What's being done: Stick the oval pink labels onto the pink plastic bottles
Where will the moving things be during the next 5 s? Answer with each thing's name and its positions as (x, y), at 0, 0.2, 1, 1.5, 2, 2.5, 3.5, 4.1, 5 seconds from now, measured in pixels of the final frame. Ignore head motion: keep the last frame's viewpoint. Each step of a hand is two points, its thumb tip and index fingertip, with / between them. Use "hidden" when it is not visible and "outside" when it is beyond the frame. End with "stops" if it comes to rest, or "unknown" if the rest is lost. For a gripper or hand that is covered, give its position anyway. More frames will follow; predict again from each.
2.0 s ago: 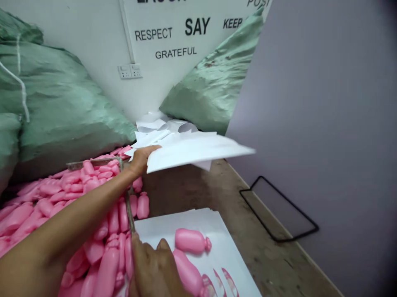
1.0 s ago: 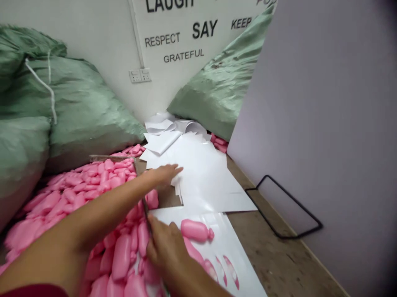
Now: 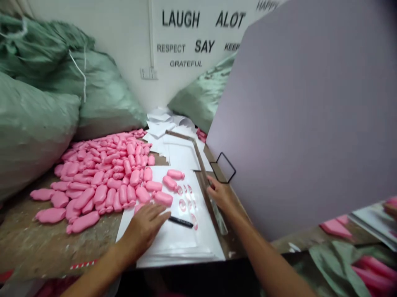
black pen-shaped tool: (181, 221) (181, 221) (181, 221) (181, 221) (181, 221) (171, 217) (204, 199) (230, 198) (235, 205)
pink plastic bottle: (170, 183) (170, 183) (167, 185) (128, 172) hidden hidden hidden hidden hidden
pink plastic bottle: hidden (146, 213) (139, 206) hidden hidden hidden hidden hidden hidden
pink plastic bottle: (84, 222) (84, 222) (84, 222) (74, 229) (63, 236) (70, 219) stops
left hand: (158, 222)/(168, 216) (147, 238)/(159, 229) (165, 208)/(170, 204) (131, 185)/(135, 186) (63, 238)/(62, 227) (116, 226)/(114, 213) (136, 225)/(134, 209) (145, 221)/(143, 204) (122, 200)/(123, 188)

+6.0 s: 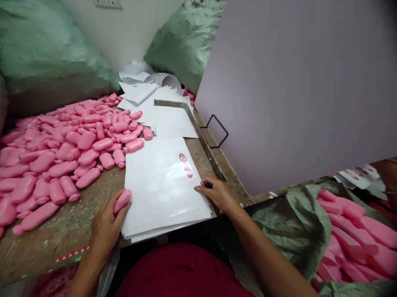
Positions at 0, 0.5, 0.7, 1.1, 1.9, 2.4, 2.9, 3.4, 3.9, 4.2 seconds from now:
black pen-shaped tool: (207, 184) (208, 192) (195, 201) (196, 182) (205, 181) (200, 179) stops
pink plastic bottle: (123, 200) (149, 192) (162, 192) (164, 191) (180, 194) (186, 193) (186, 194) (186, 194) (174, 176) (173, 176)
oval pink label: (188, 171) (188, 171) (188, 171) (188, 171) (188, 171) (188, 171) (188, 171) (188, 171) (188, 171) (192, 179)
left hand: (128, 202)/(125, 192) (154, 193)/(150, 187) (170, 193)/(162, 191) (171, 197)/(169, 188) (174, 201)/(183, 191) (179, 200)/(188, 190) (179, 199)/(190, 185) (179, 199)/(189, 186) (182, 179)/(181, 176) (181, 177)/(178, 175)
right hand: (196, 187)/(202, 190) (191, 194)/(195, 187) (177, 203)/(179, 193) (187, 186)/(186, 180) (200, 181)/(193, 178) (197, 179)/(190, 177) stops

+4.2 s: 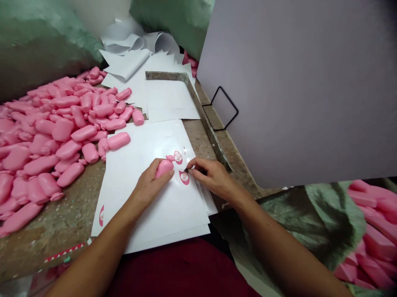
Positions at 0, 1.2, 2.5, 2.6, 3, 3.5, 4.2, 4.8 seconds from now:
black pen-shaped tool: (196, 169) (187, 181) (183, 178) (182, 178) (185, 176) (191, 168) (179, 168) (202, 165)
pink plastic bottle: (164, 168) (165, 187) (165, 187) (163, 186) (162, 184) (162, 190) hidden hidden
oval pink label: (184, 177) (161, 202) (163, 196) (163, 197) (161, 194) (159, 198) hidden hidden
left hand: (174, 170)/(171, 166) (147, 164)/(170, 167) (159, 171)/(170, 166) (166, 176)/(170, 167) (173, 191)/(167, 167) (159, 180)/(168, 172) (17, 245)/(26, 238) (83, 172)/(78, 167)
right hand: (192, 169)/(187, 169) (170, 184)/(177, 169) (169, 181)/(172, 168) (168, 180)/(172, 168) (168, 178)/(177, 179) (175, 171)/(184, 173) (170, 177)/(179, 174) (194, 164)/(192, 164)

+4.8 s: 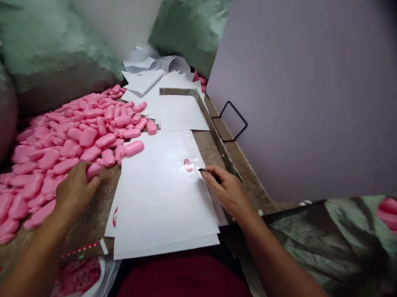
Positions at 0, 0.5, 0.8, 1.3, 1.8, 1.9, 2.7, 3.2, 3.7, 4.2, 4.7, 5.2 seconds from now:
black pen-shaped tool: (211, 174) (198, 162) (198, 162) (198, 163) (200, 161) (198, 164) (200, 166) (204, 181) (185, 187) (186, 186) (185, 185) (195, 182)
pink plastic bottle: (94, 170) (186, 177) (187, 178) (188, 178) (186, 177) (182, 176) (182, 188) (167, 189) (166, 194) (168, 193) (166, 193) (162, 190)
oval pink label: (188, 165) (188, 165) (188, 165) (188, 165) (188, 165) (188, 165) (187, 168) (189, 190) (170, 201) (171, 198) (171, 199) (166, 195)
left hand: (101, 174)/(96, 170) (178, 182)/(191, 170) (178, 184)/(190, 167) (178, 183)/(191, 167) (178, 181)/(191, 170) (177, 181)/(189, 170) (174, 192)/(189, 186) (174, 179)/(174, 171) (149, 174)/(169, 176) (153, 175)/(171, 175) (166, 182)/(171, 175) (169, 186)/(169, 175)
right hand: (203, 172)/(201, 174) (195, 160)/(192, 161) (195, 161)/(193, 163) (195, 162)/(193, 163) (194, 161)/(191, 160) (192, 164)/(189, 160) (190, 168)/(187, 165) (186, 183)/(190, 178) (172, 189)/(180, 177) (173, 187)/(181, 177) (172, 186)/(180, 177) (182, 183)/(186, 182)

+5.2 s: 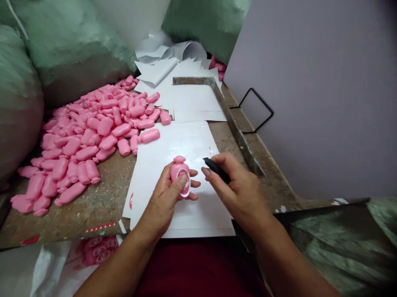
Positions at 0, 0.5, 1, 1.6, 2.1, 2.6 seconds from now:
black pen-shaped tool: (216, 170) (209, 167) (214, 161) (217, 158) (222, 180) (219, 166)
pink plastic bottle: (181, 177) (185, 185) (63, 255) hidden hidden hidden
pink plastic bottle: hidden hidden hidden (71, 182) (144, 179) (149, 177)
left hand: (188, 173)/(187, 163) (203, 208)/(195, 171) (70, 251)/(84, 224) (83, 182)/(76, 175) (147, 182)/(147, 179) (152, 181)/(153, 175)
right hand: (203, 170)/(206, 170) (190, 173)/(193, 171) (205, 161)/(204, 167) (213, 160)/(210, 164) (212, 180)/(212, 171) (209, 169)/(221, 169)

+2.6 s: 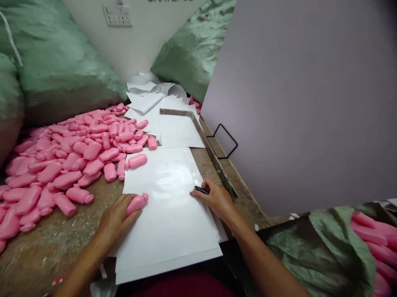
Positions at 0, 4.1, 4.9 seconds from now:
black pen-shaped tool: (202, 190) hidden (194, 205)
pink plastic bottle: (136, 204) (122, 207) (132, 211)
left hand: (139, 208)/(141, 201) (132, 208)/(124, 198) (143, 213)/(137, 202)
right hand: (193, 193)/(204, 192) (196, 164)/(196, 165) (188, 206)/(185, 204)

